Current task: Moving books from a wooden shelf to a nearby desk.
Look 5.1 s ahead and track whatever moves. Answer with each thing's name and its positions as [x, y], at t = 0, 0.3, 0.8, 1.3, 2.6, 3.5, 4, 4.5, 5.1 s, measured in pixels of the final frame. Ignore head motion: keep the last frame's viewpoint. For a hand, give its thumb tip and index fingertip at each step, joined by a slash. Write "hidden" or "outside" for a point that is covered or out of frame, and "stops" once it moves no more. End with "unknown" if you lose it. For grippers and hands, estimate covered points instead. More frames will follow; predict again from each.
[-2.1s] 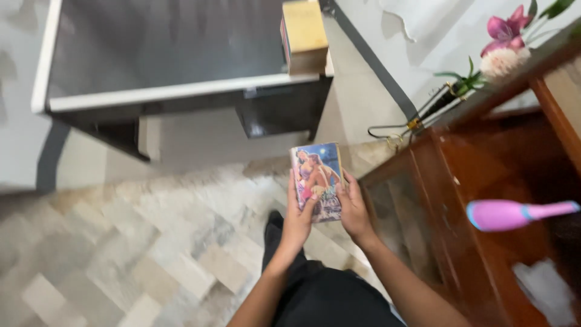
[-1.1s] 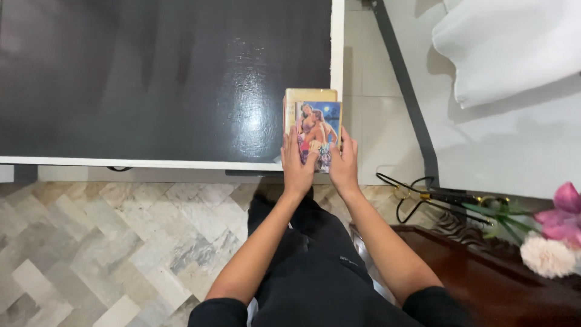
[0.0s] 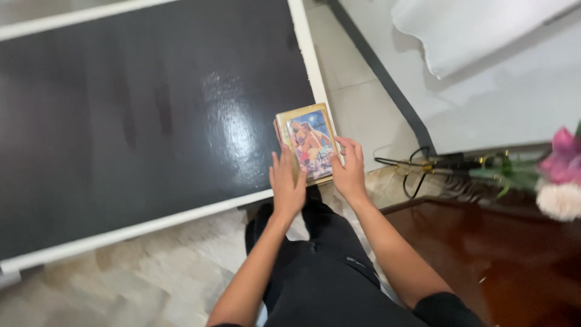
blue illustrated paperback: [310, 145] [336, 125] stops
left hand: [306, 170]/[287, 147] [309, 184]/[299, 156] [395, 294]/[416, 276] outside outside outside outside outside outside
right hand: [330, 154]/[334, 137] [354, 171]/[361, 152] [423, 310]/[446, 303] outside outside outside outside outside outside

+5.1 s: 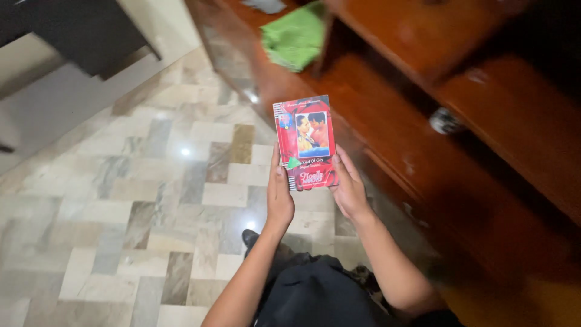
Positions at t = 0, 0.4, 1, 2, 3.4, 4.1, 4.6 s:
red romance paperback: [306, 143] [151, 134] [44, 75] outside outside outside outside
left hand: [280, 168]/[277, 144] [141, 161]/[140, 142] [34, 101]/[29, 87] outside outside outside outside
right hand: [338, 159]/[331, 144] [200, 140]/[196, 127] [88, 75]/[88, 66] outside outside outside outside

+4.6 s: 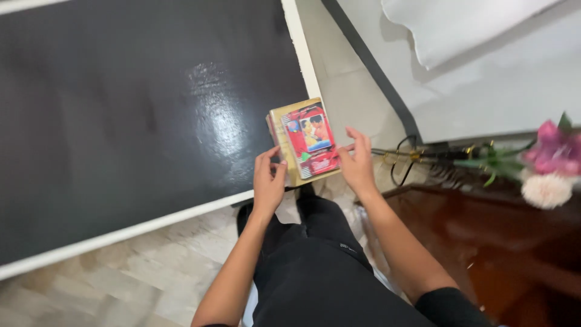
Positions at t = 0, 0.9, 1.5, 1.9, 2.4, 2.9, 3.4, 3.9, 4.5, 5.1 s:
left hand: [286, 163]/[280, 148] outside outside outside outside outside outside outside outside outside
right hand: [338, 148]/[346, 128] outside outside outside outside outside outside outside outside outside

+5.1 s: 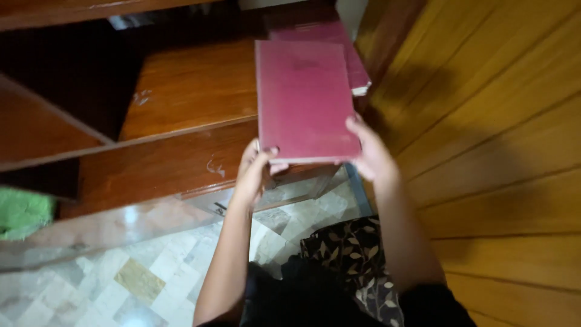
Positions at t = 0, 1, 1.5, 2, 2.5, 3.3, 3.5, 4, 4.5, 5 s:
maroon hardcover book: [306, 100] outside outside outside outside outside outside outside outside outside
left hand: [277, 149]/[273, 147] outside outside outside outside outside outside outside outside outside
right hand: [352, 112]/[340, 105] outside outside outside outside outside outside outside outside outside

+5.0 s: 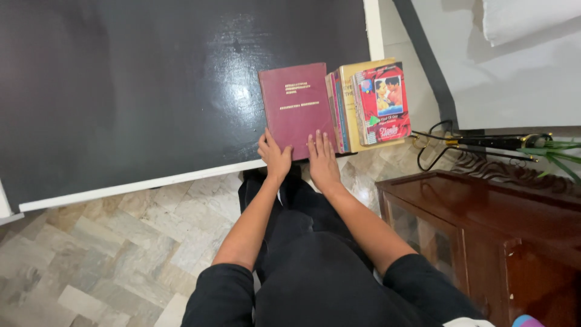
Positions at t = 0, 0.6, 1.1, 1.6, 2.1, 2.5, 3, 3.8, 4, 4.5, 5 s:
maroon hardcover book: [298, 110] [301, 108] [291, 128] stops
left hand: [291, 148]/[267, 129] [298, 158]/[278, 133] [316, 185]/[309, 158] outside outside outside outside outside outside outside outside
right hand: [311, 158]/[309, 137] [319, 156]/[318, 132] [334, 201]/[344, 183] outside outside outside outside outside outside outside outside

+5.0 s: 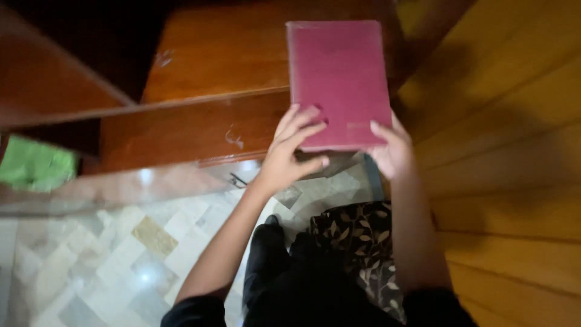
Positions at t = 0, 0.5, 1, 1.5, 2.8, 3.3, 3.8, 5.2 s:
maroon hardcover book with creased cover: [339, 84] [213, 240] outside outside outside outside outside outside
left hand: [325, 156]/[320, 121] [157, 285]/[155, 263] outside outside outside outside outside outside
right hand: [370, 119]/[377, 96] [241, 229]/[237, 221] outside outside outside outside outside outside

